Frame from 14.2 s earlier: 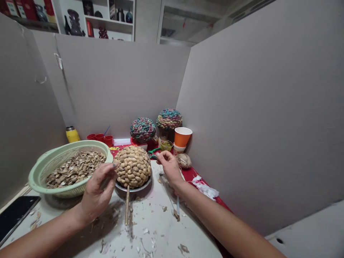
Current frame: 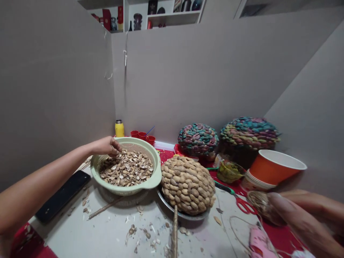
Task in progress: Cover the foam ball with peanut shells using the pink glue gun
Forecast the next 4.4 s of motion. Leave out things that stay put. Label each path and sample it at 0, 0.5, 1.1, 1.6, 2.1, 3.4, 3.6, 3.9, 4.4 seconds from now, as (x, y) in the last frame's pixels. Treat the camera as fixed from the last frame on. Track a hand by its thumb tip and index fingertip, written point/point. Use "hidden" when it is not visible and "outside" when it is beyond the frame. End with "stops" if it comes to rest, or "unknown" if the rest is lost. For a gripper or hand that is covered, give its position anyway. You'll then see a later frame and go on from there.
pink glue gun: (260, 244) (260, 244) (260, 244) (260, 244) (260, 244) (260, 244) (267, 251) outside outside
peanut shell piece: hidden (122, 145) (131, 144) (178, 189) (217, 229) (214, 221) (203, 208) (197, 188) (190, 179)
left hand: (119, 155)/(121, 155) (127, 150)/(128, 146) (137, 145)/(132, 141) (184, 191)/(168, 180) (233, 232)/(195, 211) (222, 228)/(204, 205) (212, 211)/(196, 188) (197, 186)/(189, 175) (193, 179)/(183, 171)

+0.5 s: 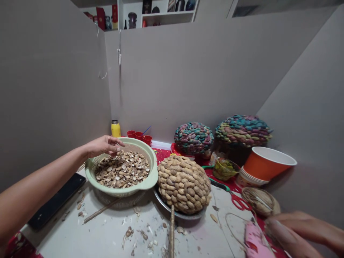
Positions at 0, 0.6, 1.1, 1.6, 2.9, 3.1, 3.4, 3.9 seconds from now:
pink glue gun: (256, 242) (256, 242) (256, 242) (256, 242) (256, 242) (262, 246) (280, 255) outside
peanut shell piece: (118, 146) (126, 144) (173, 190) (212, 230) (210, 221) (198, 208) (191, 189) (185, 179)
left hand: (122, 151)/(124, 147) (132, 146)/(127, 142) (179, 192)/(162, 181) (227, 233)/(190, 211) (217, 228)/(199, 204) (207, 211)/(191, 188) (192, 186)/(184, 175) (188, 179)/(178, 171)

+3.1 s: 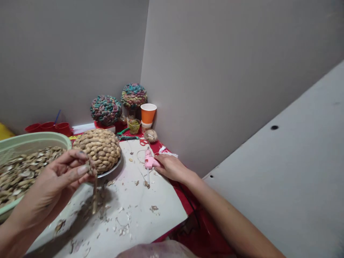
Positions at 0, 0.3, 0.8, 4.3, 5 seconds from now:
pink glue gun: (151, 161) (155, 160) (181, 141) (126, 132) (135, 129)
peanut shell piece: (90, 168) (76, 157) (79, 152) (71, 153) (64, 170)
left hand: (92, 165)/(86, 156) (73, 155)/(67, 150) (80, 151)/(72, 149) (76, 153)/(68, 148) (60, 170)/(53, 168)
right hand: (155, 166)/(155, 164) (158, 163)/(154, 158) (167, 148)/(164, 151) (115, 135)/(114, 135) (123, 130)/(121, 134)

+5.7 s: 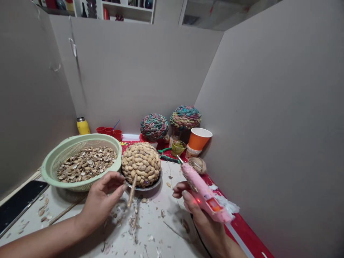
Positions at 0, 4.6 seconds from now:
pink glue gun: (203, 191) (192, 201)
peanut shell piece: (125, 184) (142, 171)
left hand: (126, 185)/(124, 182) (142, 171)/(143, 175)
right hand: (183, 190)/(178, 187) (178, 195)/(178, 201)

